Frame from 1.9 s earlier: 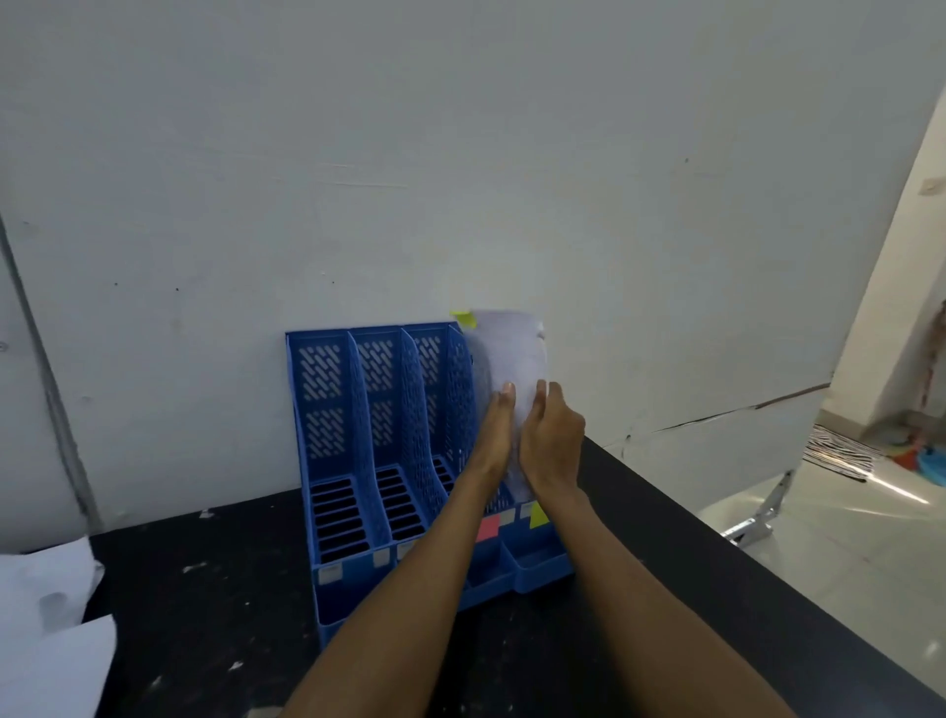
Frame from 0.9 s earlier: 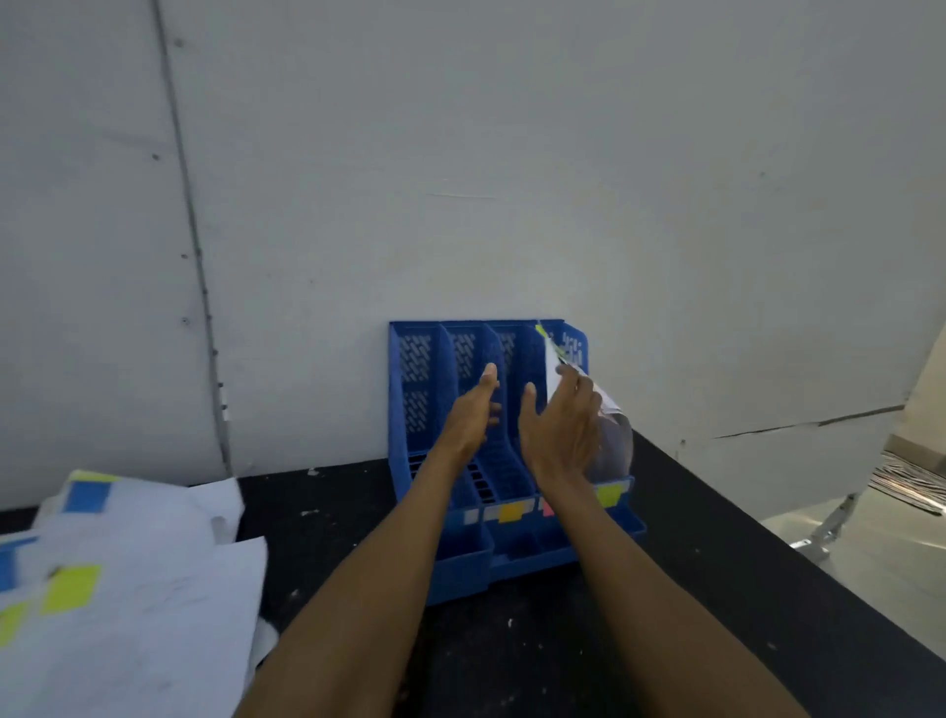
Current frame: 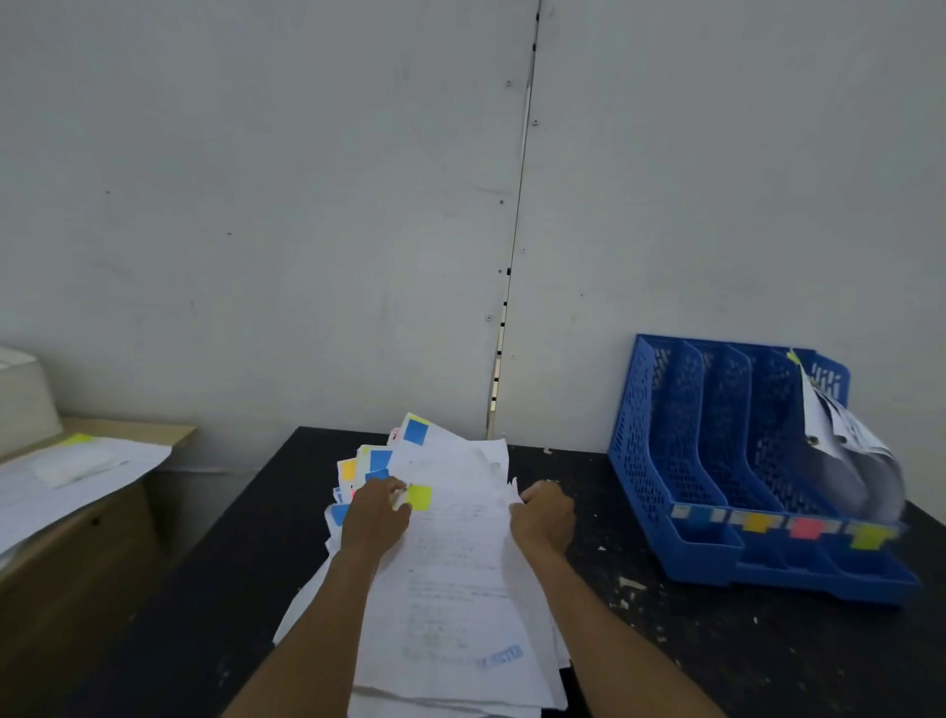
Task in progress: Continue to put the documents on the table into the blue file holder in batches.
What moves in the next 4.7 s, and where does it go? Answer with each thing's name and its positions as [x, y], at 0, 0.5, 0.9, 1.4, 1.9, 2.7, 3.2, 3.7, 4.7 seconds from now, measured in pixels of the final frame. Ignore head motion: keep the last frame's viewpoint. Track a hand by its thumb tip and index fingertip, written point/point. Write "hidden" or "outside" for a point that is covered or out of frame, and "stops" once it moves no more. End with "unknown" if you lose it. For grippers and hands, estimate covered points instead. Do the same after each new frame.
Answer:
stamped white sheet with yellow tab: [455, 580] [469, 554] [481, 531] [513, 498] [592, 503] [800, 462] [928, 408] [894, 412] [864, 425]
left hand: [408, 505]/[400, 488] [416, 490]/[403, 483] [426, 471]/[413, 468] [444, 440]/[449, 445] [521, 443]/[523, 452] [743, 454]/[724, 426] [933, 420]/[875, 422] [877, 407]/[823, 395] [877, 407]/[836, 409]
right hand: [524, 505]/[524, 502] [536, 469]/[528, 471] [560, 447]/[543, 462] [551, 471]/[562, 462] [632, 483]/[640, 474] [838, 445]/[848, 447] outside [922, 434]/[898, 441] [872, 460]/[872, 463]

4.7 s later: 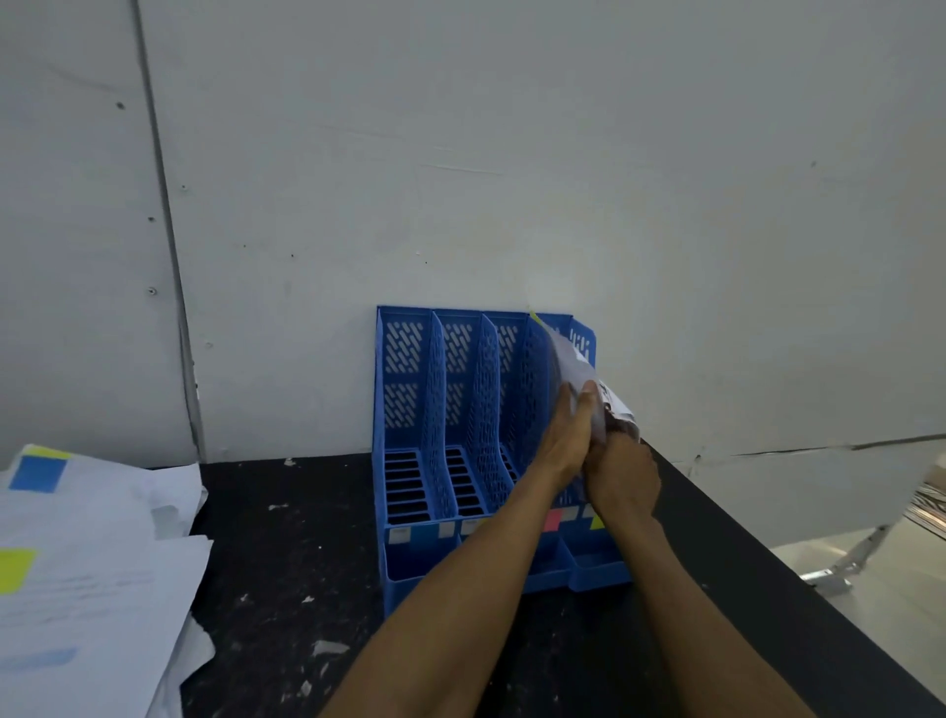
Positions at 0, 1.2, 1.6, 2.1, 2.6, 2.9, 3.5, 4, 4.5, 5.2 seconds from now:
stamped white sheet with yellow tab: [588, 400] [531, 440] [531, 440] [531, 440] hidden hidden hidden hidden hidden hidden
white sheet with yellow tab and upper stamp: [74, 644] [172, 673] [170, 647] [234, 531] [544, 380] [600, 377] [585, 406] [599, 418] [602, 404] [586, 426]
left hand: [598, 379]/[577, 380] outside outside [83, 518]/[80, 489] [547, 389]/[526, 373] [605, 367]/[600, 373] [601, 362]/[593, 362] [602, 354]/[577, 317] [629, 346]/[583, 301] [587, 361]/[547, 323]
right hand: [602, 436]/[606, 437] [117, 617]/[200, 585] [150, 571]/[154, 582] [196, 437]/[203, 450] [602, 330]/[604, 339] [652, 349]/[664, 354] [592, 430]/[598, 411] [580, 429]/[669, 413] [582, 414]/[617, 399] [609, 430]/[665, 409]

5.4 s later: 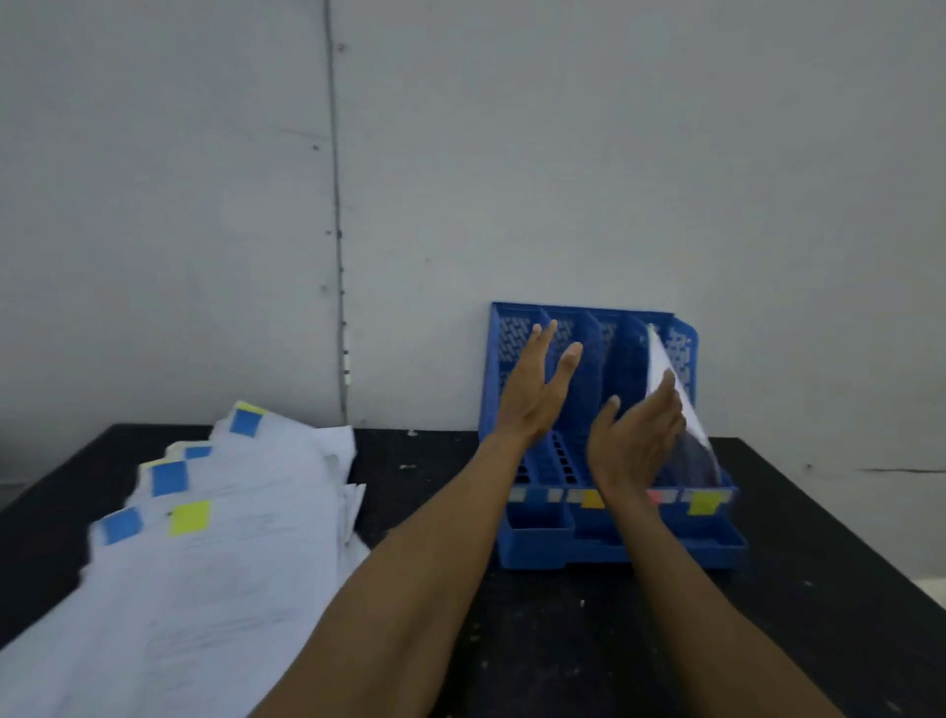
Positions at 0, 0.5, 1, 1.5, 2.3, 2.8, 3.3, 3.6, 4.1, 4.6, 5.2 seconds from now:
white sheet with yellow tab and lower stamp: [222, 614] [204, 638] [187, 635] [258, 542] [696, 360] [714, 364] [683, 404] [686, 407] [686, 418] [678, 428] [678, 428]
left hand: [577, 350]/[551, 322] [176, 502]/[189, 472] [134, 544]/[133, 522] [239, 478]/[239, 462] [705, 364]/[665, 355] [721, 352]/[721, 366] [704, 356]/[669, 349] [708, 344]/[666, 331] [696, 344]/[671, 327] [464, 346]/[472, 380] [133, 535]/[122, 511]
right hand: [618, 397]/[669, 373] [268, 533]/[343, 504] [311, 533]/[319, 536] [358, 436]/[364, 444] [753, 348]/[763, 340] [744, 386]/[745, 377] [690, 448]/[691, 450] [702, 435]/[703, 442] [701, 447]/[704, 452] [508, 404]/[518, 387] [253, 555]/[291, 547]

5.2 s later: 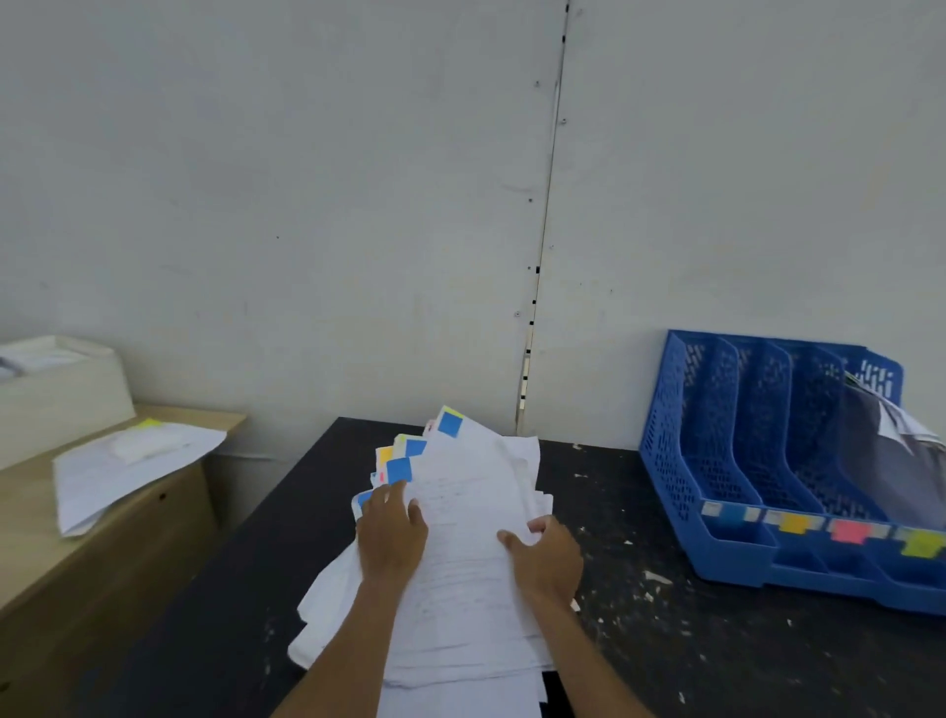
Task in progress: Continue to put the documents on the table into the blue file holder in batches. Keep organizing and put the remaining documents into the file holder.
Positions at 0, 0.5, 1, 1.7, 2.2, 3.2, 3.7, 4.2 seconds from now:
handwritten white sheet with blue tab: [461, 555] [463, 565] [467, 563] [694, 429] [818, 387] [734, 417] [738, 446] [738, 446]
printed white sheet with blue tab: hidden hidden hidden [433, 543] [433, 543] [433, 543] [433, 543] [464, 564]
left hand: [410, 500]/[397, 481] [412, 493]/[391, 480] [415, 495]/[393, 483] [678, 425]/[661, 407] [810, 383]/[775, 371] [742, 382]/[719, 382] [707, 371]/[714, 399] [412, 469]/[411, 456]
right hand: [501, 529]/[525, 527] [533, 530]/[528, 536] [522, 535]/[533, 547] [771, 441]/[752, 434] [907, 403]/[905, 379] [743, 440]/[739, 460] [736, 431]/[798, 399] [494, 521]/[543, 507]

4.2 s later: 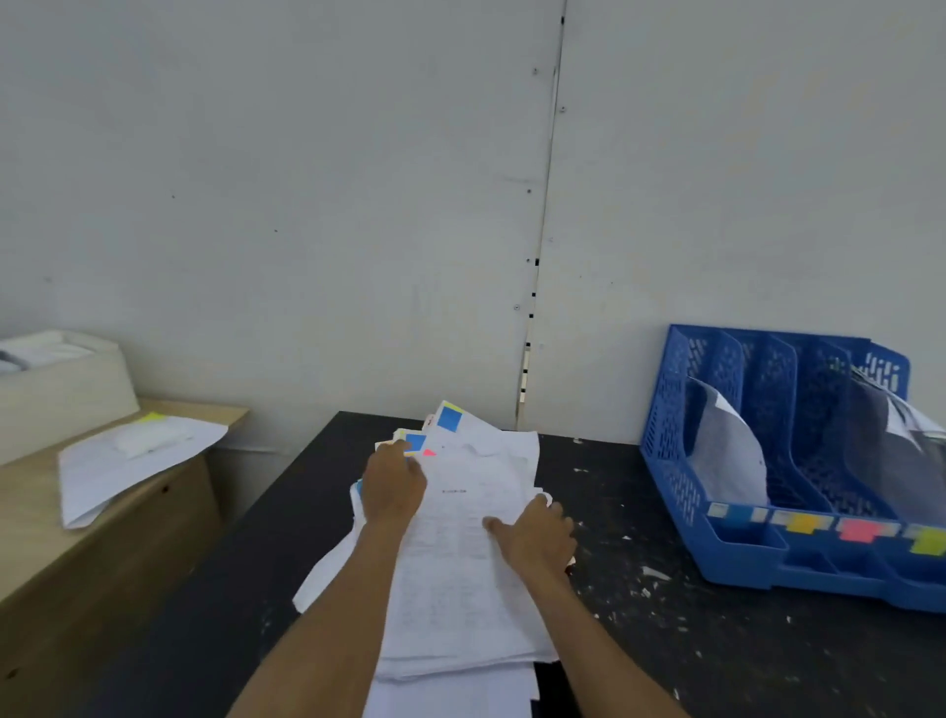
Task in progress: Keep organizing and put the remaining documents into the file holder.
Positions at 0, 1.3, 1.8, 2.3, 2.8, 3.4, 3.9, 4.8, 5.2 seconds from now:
printed white sheet with blue tab: [461, 555] [611, 465] [775, 390] [742, 417] [735, 426] [739, 419] [739, 416] [725, 428] [725, 428]
left hand: [408, 460]/[408, 448] [619, 439]/[598, 425] [796, 374]/[767, 374] [766, 381]/[727, 382] [775, 389]/[749, 389] [755, 401]/[749, 391] [799, 426]/[769, 427] [663, 441]/[624, 406] [461, 462]/[446, 437]
right hand: [489, 513]/[539, 499] [676, 417]/[676, 421] [839, 396]/[837, 403] [787, 428]/[766, 430] [718, 467]/[713, 474] [767, 467]/[782, 456] [778, 451]/[758, 456] [691, 507]/[733, 490] [530, 493]/[545, 478]

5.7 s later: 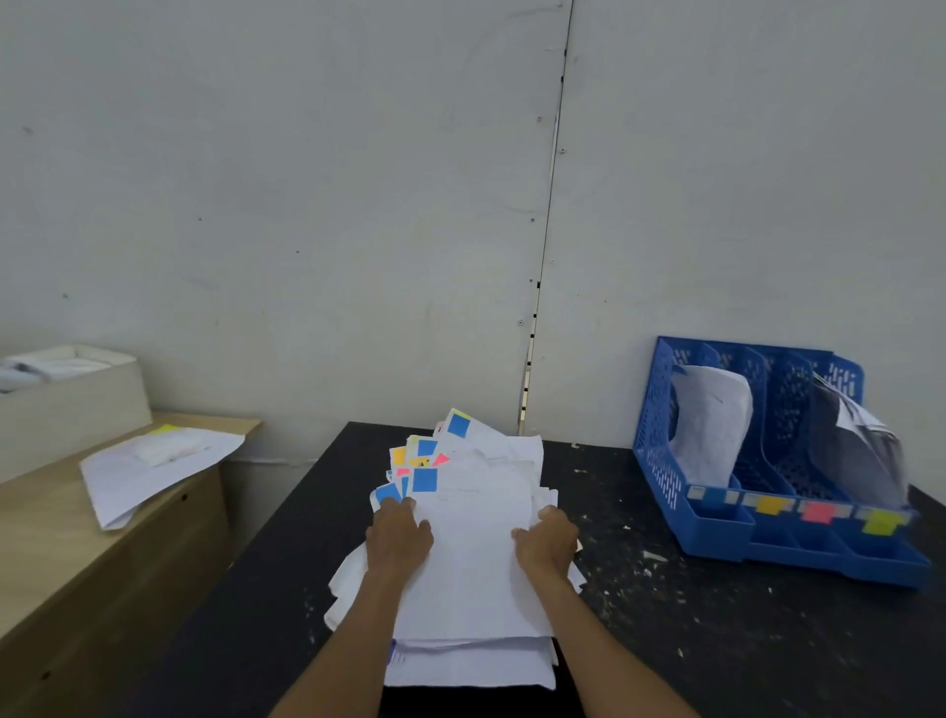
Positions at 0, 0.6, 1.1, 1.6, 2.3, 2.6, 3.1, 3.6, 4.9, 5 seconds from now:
plain white sheet with blue tab: [470, 548] [503, 524] [569, 486] [747, 390] [734, 400] [726, 408] [727, 419] [726, 417] [715, 433] [715, 433]
left hand: [423, 515]/[407, 496] [481, 482]/[465, 461] [554, 457]/[523, 435] [748, 372]/[705, 363] [746, 392]/[731, 405] [737, 388]/[702, 385] [735, 395]/[698, 392] [748, 403]/[715, 394] [478, 461]/[466, 451] [451, 480]/[433, 466]
right hand: [522, 531]/[538, 523] [557, 481]/[549, 485] [634, 446]/[628, 449] [804, 385]/[793, 384] [753, 437]/[734, 434] [727, 438]/[729, 427] [739, 437]/[734, 448] [726, 442]/[736, 440] [529, 492]/[546, 485] [500, 510]/[537, 498]

